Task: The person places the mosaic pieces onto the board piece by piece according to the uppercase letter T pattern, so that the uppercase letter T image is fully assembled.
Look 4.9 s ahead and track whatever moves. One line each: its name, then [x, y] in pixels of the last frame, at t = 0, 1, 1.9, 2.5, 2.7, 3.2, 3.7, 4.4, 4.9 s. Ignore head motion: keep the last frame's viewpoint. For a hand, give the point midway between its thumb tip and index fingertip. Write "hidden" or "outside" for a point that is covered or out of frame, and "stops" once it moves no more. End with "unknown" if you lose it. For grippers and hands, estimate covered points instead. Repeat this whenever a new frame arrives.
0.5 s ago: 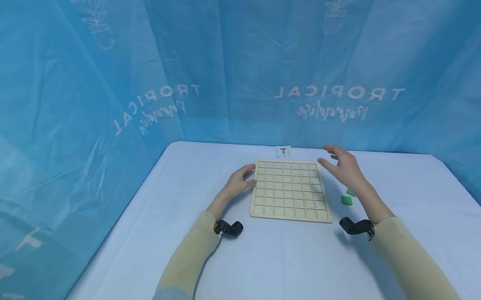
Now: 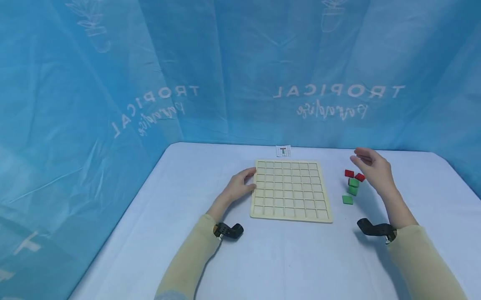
red square mosaic tile: [360, 178] [360, 178] [363, 176] [347, 161] [333, 157] [304, 154] [290, 157] [279, 162] [278, 169]
right hand: [347, 152] [361, 173] [361, 173] [345, 158] [331, 155] [301, 152] [288, 155] [277, 161] [275, 167]

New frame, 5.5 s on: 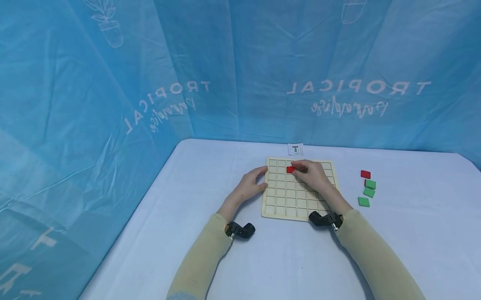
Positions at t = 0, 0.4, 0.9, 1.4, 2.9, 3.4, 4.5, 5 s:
red square mosaic tile: [365, 174] [365, 174] [365, 174] [365, 174] [365, 174] [365, 174] [366, 172] [359, 159]
right hand: [286, 167] [287, 163] [289, 154] [311, 147] [365, 162] [365, 168] [361, 169] [355, 157]

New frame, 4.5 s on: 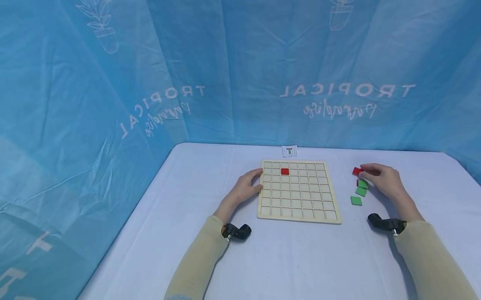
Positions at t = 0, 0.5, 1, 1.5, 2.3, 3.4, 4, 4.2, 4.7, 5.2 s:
red square mosaic tile: [357, 172] [350, 159] [334, 154] [316, 155] [300, 160] [294, 171] stops
right hand: [353, 169] [346, 158] [331, 153] [314, 153] [296, 158] [290, 169] [289, 170] [289, 169] [299, 160] [319, 153]

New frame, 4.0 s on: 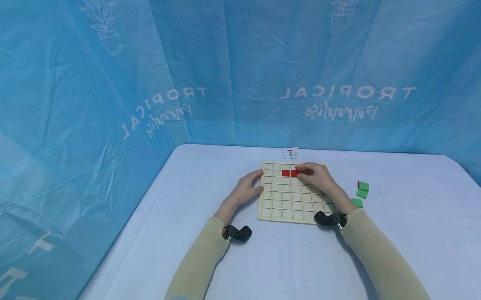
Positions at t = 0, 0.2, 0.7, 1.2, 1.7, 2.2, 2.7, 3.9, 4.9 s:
red square mosaic tile: [358, 184] [358, 184] [358, 184] [358, 184] [358, 184] [358, 184] [358, 184] [362, 185] [360, 174]
right hand: [290, 171] [290, 171] [300, 161] [320, 154] [332, 159] [343, 161] [353, 166] [356, 181] [355, 173]

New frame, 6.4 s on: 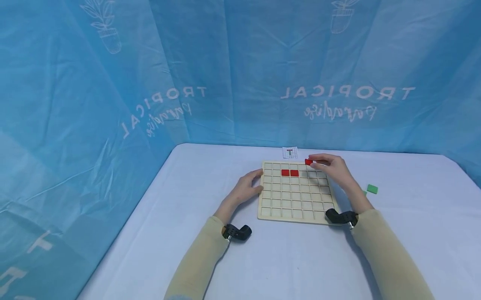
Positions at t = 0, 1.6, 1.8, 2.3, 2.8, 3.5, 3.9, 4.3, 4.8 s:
red square mosaic tile: [309, 162] [303, 173] stops
right hand: [304, 160] [297, 171] [297, 171] [304, 157] [331, 151] [371, 168] [374, 178] [370, 184] [368, 187]

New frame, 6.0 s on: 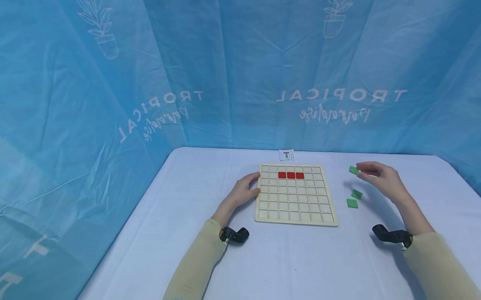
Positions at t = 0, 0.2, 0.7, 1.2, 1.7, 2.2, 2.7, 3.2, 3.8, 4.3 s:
green square mosaic tile: [354, 170] [343, 169] [319, 169] [307, 170] [296, 171] [293, 170] [293, 174] [291, 179] stops
right hand: [350, 169] [340, 168] [315, 167] [303, 169] [292, 169] [290, 169] [290, 173] [288, 177] stops

